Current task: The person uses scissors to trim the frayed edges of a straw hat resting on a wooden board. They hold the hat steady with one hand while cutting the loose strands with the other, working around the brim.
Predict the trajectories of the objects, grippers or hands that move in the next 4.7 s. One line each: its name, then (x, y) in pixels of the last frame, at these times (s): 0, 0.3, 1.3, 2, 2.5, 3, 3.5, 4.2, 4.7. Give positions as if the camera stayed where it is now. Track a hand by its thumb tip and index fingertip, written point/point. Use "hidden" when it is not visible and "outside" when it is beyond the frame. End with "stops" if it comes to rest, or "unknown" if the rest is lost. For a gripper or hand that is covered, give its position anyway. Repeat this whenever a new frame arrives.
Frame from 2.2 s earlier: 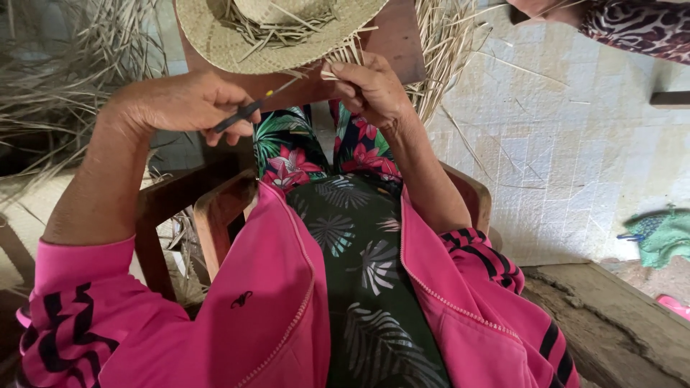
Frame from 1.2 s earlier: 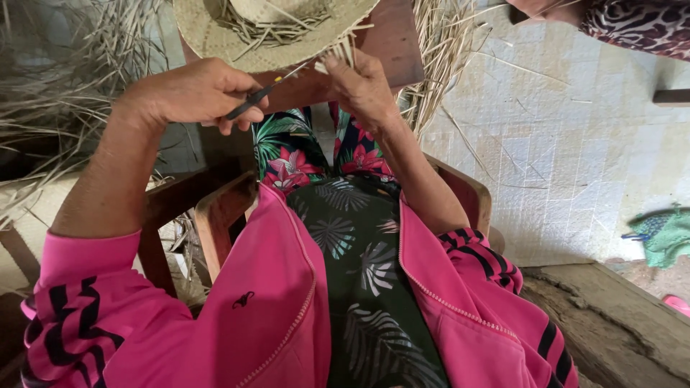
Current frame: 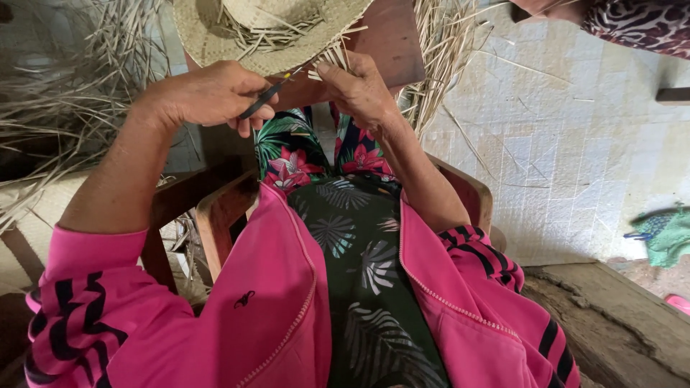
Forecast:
woven straw hat: (273, 17) (270, 18) (268, 18) (267, 16) (267, 16) (262, 13) (263, 18) (263, 18) (267, 0)
black-handled scissors with yellow pivot: (281, 81) (282, 82) (275, 85) (283, 79) (286, 77) (285, 79) (294, 130) (223, 108) (217, 91)
left hand: (272, 112)/(275, 108) (267, 110)/(274, 112) (265, 116)/(265, 119) (274, 112)/(274, 114) (275, 109)/(278, 111) (276, 113)/(263, 120) (275, 157)/(271, 166) (260, 120)/(250, 115) (242, 105)/(212, 91)
right hand: (316, 65)/(340, 88) (319, 66)/(342, 83) (328, 58)/(337, 78) (324, 59)/(334, 77) (324, 57)/(339, 76) (327, 67)/(325, 79) (333, 20)/outside (343, 81)/(339, 75) (332, 52)/(334, 61)

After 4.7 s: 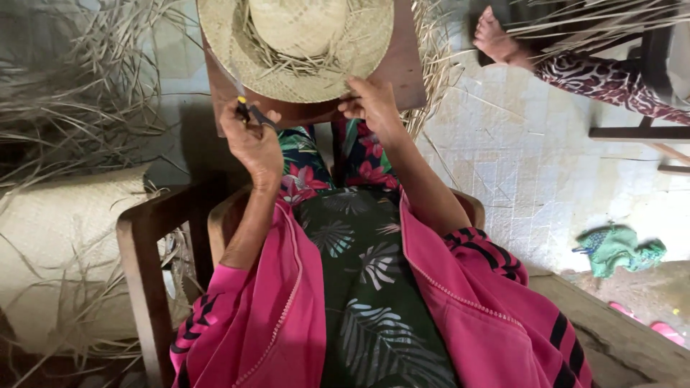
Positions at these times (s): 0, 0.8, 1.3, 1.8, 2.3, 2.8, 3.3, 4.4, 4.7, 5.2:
woven straw hat: (295, 30) (315, 28) (314, 31) (312, 37) (319, 35) (328, 27) (328, 23) stops
black-handled scissors with yellow pivot: (243, 103) (318, 53) (324, 37) (334, 40) (340, 40) (315, 115) (309, 97) (312, 88) stops
left hand: (262, 118)/(239, 103) (322, 81)/(308, 51) (325, 68)/(310, 39) (330, 70)/(321, 47) (348, 71)/(330, 36) (306, 153)/(299, 152) (300, 127)/(302, 121) (301, 118)/(295, 120) (301, 116)/(294, 121) (305, 115)/(305, 117)
right hand: (345, 78)/(345, 85) (371, 94)/(366, 81) (354, 92)/(353, 94) (351, 83)/(348, 87) (368, 73)/(367, 85) (374, 67)/(370, 80) (373, 63)/(370, 78) (367, 67)/(371, 81) (366, 65)/(371, 81) (361, 65)/(365, 82)

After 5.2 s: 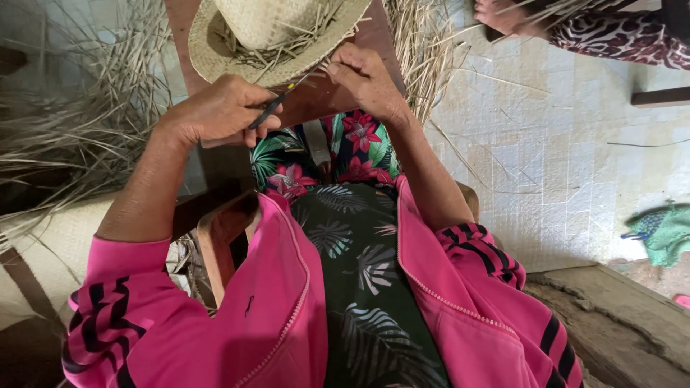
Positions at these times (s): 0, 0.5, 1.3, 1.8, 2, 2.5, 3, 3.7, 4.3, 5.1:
woven straw hat: (278, 27) (271, 23) (262, 17) (279, 14) (284, 20) (296, 30) (287, 24) stops
black-handled scissors with yellow pivot: (287, 91) (278, 92) (253, 56) (275, 28) (294, 32) (317, 49) (294, 78) (287, 108) (284, 90) (290, 86)
left hand: (277, 122)/(279, 123) (271, 122)/(273, 122) (254, 70)/(243, 43) (286, 71)/(274, 43) (295, 69)/(293, 45) (309, 77)/(311, 54) (294, 118)/(285, 119) (279, 138)/(266, 145) (275, 123)/(278, 118) (278, 113)/(283, 119)
right hand: (329, 65)/(336, 81) (306, 49)/outside (311, 60)/(314, 67) (320, 78)/(326, 73) (331, 63)/(326, 70) (347, 63)/(351, 74) (342, 60)/(347, 72) stops

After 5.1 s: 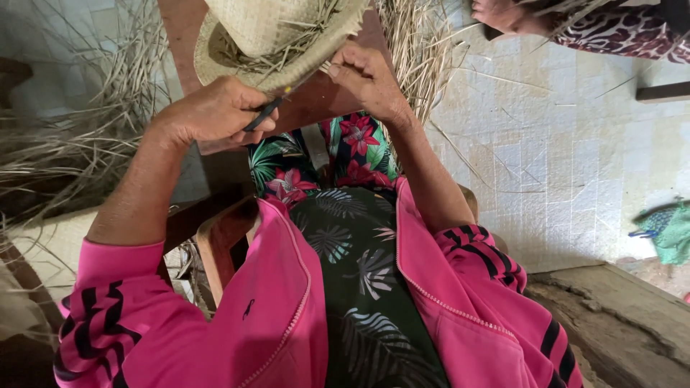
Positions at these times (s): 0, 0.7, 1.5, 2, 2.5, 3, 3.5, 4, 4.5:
woven straw hat: (278, 30) (286, 57) (259, 46) (258, 53) (260, 57) (255, 50) (254, 46) (256, 46) (259, 41)
black-handled scissors with yellow pivot: (284, 94) (258, 125) (249, 91) (263, 89) (292, 104) (263, 80) (268, 131) (262, 120) (264, 107)
left hand: (272, 121)/(277, 126) (280, 138)/(264, 110) (282, 104)/(258, 85) (286, 103)/(263, 82) (301, 111)/(287, 92) (274, 101)/(262, 77) (263, 165)/(242, 177) (263, 145)/(250, 157) (255, 135)/(263, 136)
right hand: (330, 69)/(335, 79) (324, 90)/(321, 51) (328, 86)/(322, 67) (318, 86)/(319, 88) (315, 78)/(324, 91) (319, 77)/(315, 81) (314, 71)/(316, 84) stops

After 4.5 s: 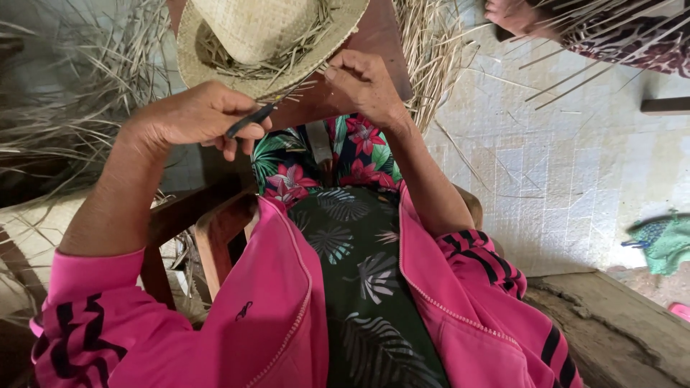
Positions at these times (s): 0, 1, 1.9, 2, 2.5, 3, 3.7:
woven straw hat: (270, 34) (265, 34) (260, 44) (266, 55) (265, 61) (278, 43) (277, 51)
black-handled scissors with yellow pivot: (272, 105) (265, 110) (272, 118) (273, 135) (281, 136) (246, 64) (293, 93)
left hand: (262, 133)/(269, 133) (252, 142)/(248, 150) (255, 147)/(262, 152) (261, 167)/(252, 172) (252, 131)/(269, 113) (292, 90)/(268, 65) (311, 106)/(295, 81)
right hand: (325, 70)/(328, 82) (317, 73)/(324, 84) (321, 79)/(316, 88) (339, 94)/(344, 110) (351, 79)/(353, 99) (375, 65)/(365, 56) (334, 74)/(364, 86)

